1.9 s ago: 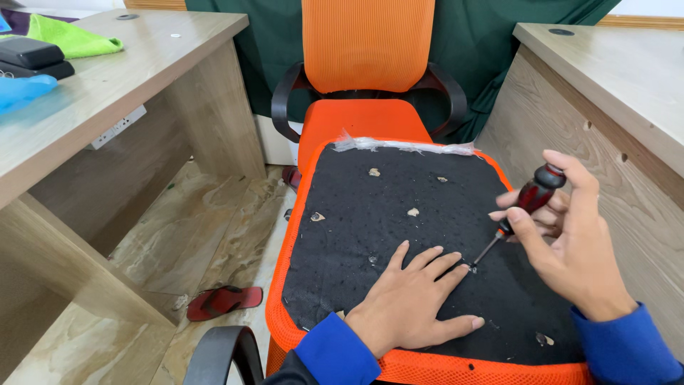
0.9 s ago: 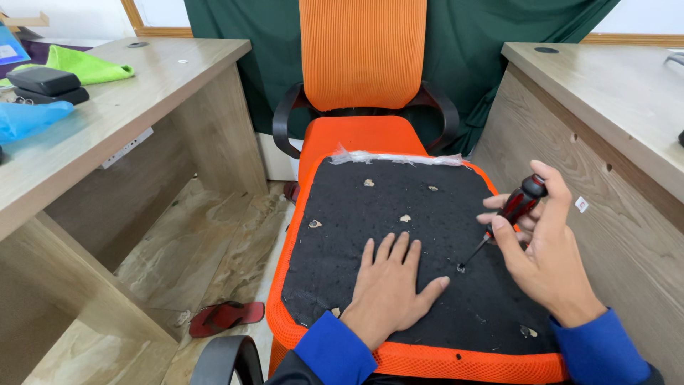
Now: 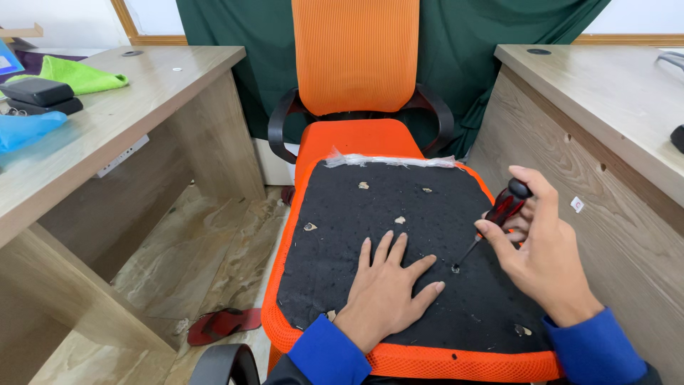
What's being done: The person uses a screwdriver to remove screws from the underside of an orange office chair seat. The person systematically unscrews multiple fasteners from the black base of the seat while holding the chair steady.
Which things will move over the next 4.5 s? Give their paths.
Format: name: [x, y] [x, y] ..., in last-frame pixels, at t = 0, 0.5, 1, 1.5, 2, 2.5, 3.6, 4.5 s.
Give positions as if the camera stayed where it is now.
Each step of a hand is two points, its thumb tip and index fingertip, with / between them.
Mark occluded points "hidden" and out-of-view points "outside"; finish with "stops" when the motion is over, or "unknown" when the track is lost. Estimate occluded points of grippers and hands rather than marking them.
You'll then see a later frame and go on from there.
right hand: [486, 226]/[522, 171] [490, 220]/[531, 163] [482, 217]/[521, 159] [472, 223]/[511, 172] [478, 226]/[519, 170] [483, 223]/[517, 163] [483, 219]/[527, 168] [483, 226]/[506, 180]

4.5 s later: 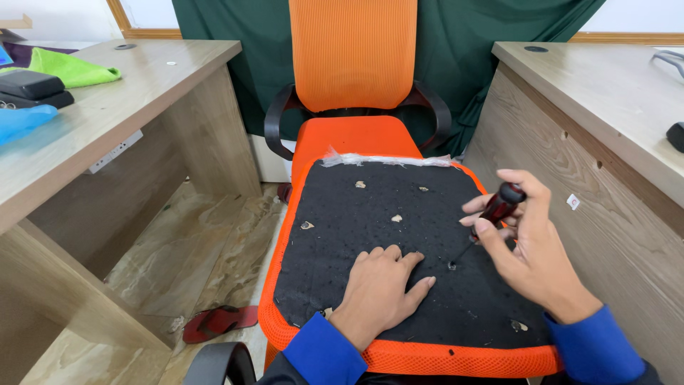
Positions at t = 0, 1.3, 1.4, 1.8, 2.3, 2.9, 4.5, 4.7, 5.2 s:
right hand: [481, 223]/[504, 177] [480, 217]/[525, 162] [479, 219]/[524, 161] [480, 217]/[524, 165] [487, 217]/[535, 168] [484, 215]/[523, 161] [486, 216]/[529, 161] [482, 214]/[532, 163] [487, 215]/[526, 157]

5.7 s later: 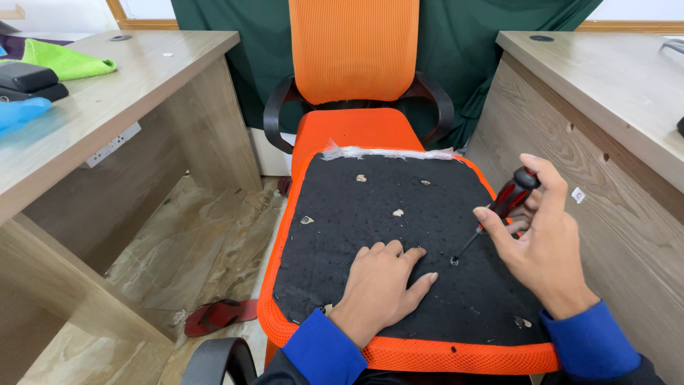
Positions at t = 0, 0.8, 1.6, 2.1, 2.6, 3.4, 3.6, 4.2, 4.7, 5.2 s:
left hand: [433, 280]/[422, 255] [433, 281]/[422, 255] [433, 281]/[422, 255] [433, 280]/[421, 255] [433, 280]/[421, 255] [432, 280]/[421, 255] [433, 280]/[421, 254] [433, 280]/[421, 255] [435, 278]/[420, 245] [430, 268]/[421, 241]

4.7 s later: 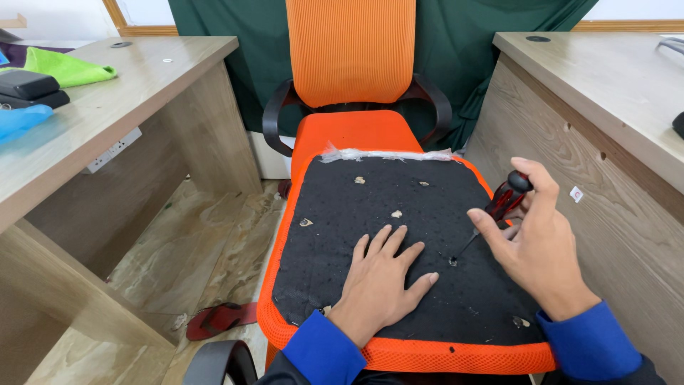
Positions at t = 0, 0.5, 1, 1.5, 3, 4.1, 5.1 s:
red and black screwdriver: [495, 211] [500, 208] [495, 206] [493, 210] [508, 211] [552, 207] [436, 207]
small black screw: [453, 259] [455, 261] [452, 260] [453, 259] [453, 260] [480, 250] [389, 259]
left hand: [434, 279]/[420, 246] [430, 269]/[421, 242] [429, 268]/[419, 241] [429, 268]/[419, 239] [429, 269]/[420, 242] [441, 297]/[454, 273] [366, 271]/[361, 240]
right hand: [481, 213]/[526, 160] [487, 212]/[525, 156] [485, 213]/[521, 157] [480, 214]/[524, 162] [496, 210]/[543, 163] [552, 195]/[603, 168] [430, 199]/[467, 153]

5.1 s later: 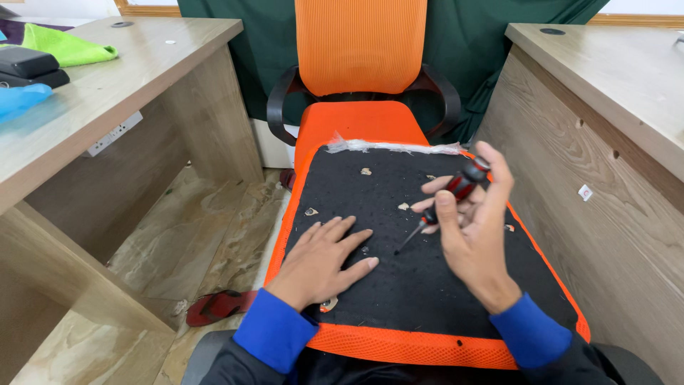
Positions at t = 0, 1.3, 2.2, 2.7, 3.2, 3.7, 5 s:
red and black screwdriver: [447, 200] [412, 189] [404, 190] [406, 192] [393, 194] [390, 190] [388, 187]
small black screw: [397, 252] [377, 249] hidden hidden hidden hidden hidden
left hand: [371, 264]/[366, 232] [374, 263]/[375, 245] [381, 250]/[378, 239] [383, 251]/[382, 240] [382, 254]/[378, 243] [381, 250]/[382, 245] [381, 259]/[378, 247]
right hand: [441, 192]/[481, 145] [423, 167]/[410, 158] [418, 174]/[397, 164] [438, 174]/[399, 174] [415, 155]/[384, 168] [416, 146]/[384, 189] [418, 151]/[376, 167]

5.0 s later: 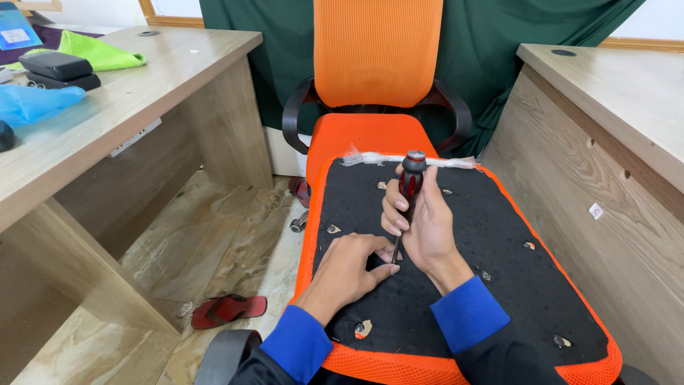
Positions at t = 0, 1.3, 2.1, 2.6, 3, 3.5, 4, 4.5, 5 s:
right hand: [438, 164]/[396, 179] [438, 165]/[400, 178] [439, 165]/[397, 176] [443, 166]/[407, 177] [444, 168]/[408, 178] [445, 162]/[404, 177] [450, 164]/[409, 175] stops

